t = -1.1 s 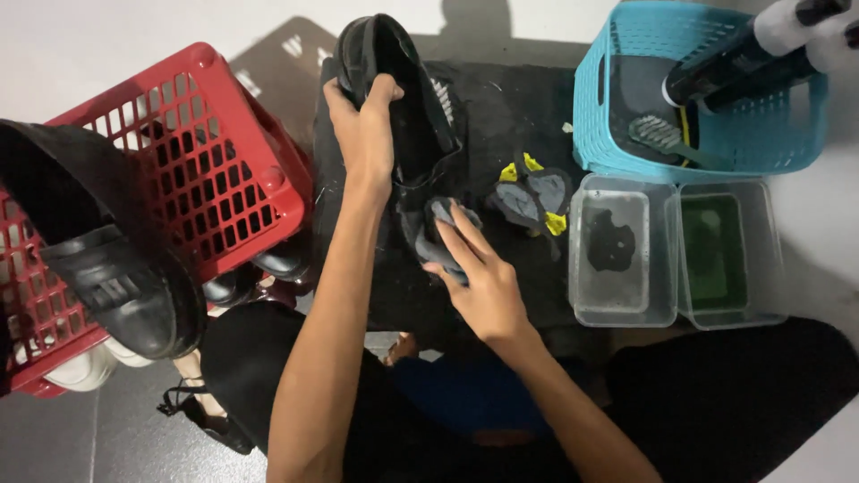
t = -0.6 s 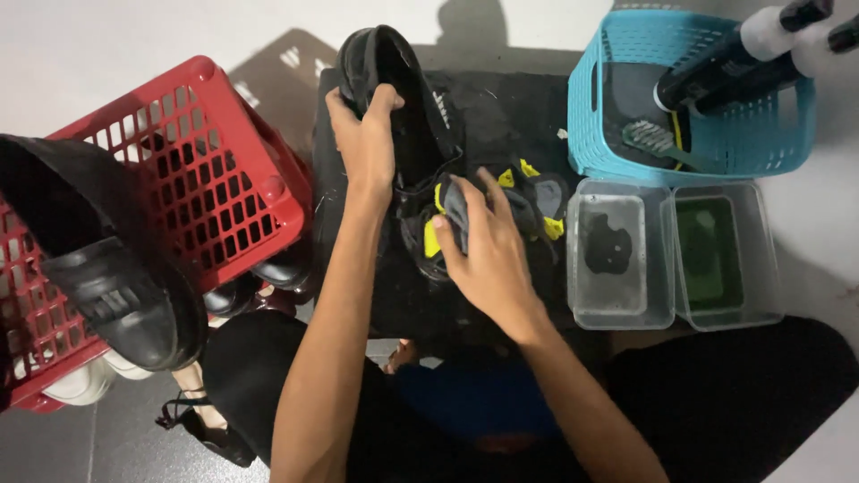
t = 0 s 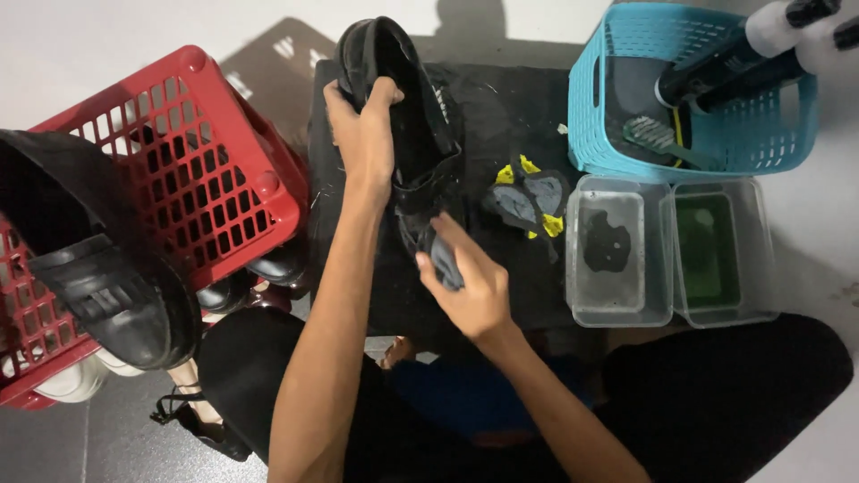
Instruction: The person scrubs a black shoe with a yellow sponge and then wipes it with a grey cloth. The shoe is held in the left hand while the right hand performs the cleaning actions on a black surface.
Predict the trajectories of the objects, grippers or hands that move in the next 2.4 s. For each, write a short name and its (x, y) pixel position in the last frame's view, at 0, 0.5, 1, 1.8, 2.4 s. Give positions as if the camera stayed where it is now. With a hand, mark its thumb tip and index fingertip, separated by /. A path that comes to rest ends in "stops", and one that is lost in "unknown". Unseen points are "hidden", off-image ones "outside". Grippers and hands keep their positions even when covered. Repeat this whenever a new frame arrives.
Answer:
grey cloth with yellow patches: (444, 259) (448, 237) (467, 243) (496, 70) (497, 226)
left hand: (392, 91)/(369, 95) (392, 90)/(369, 95) (396, 86)/(373, 85) (390, 96)/(392, 83) (340, 84)/(328, 96)
right hand: (421, 261)/(434, 225) (431, 232)/(444, 206) (450, 245)/(458, 220) (477, 75)/(483, 53) (477, 234)/(485, 206)

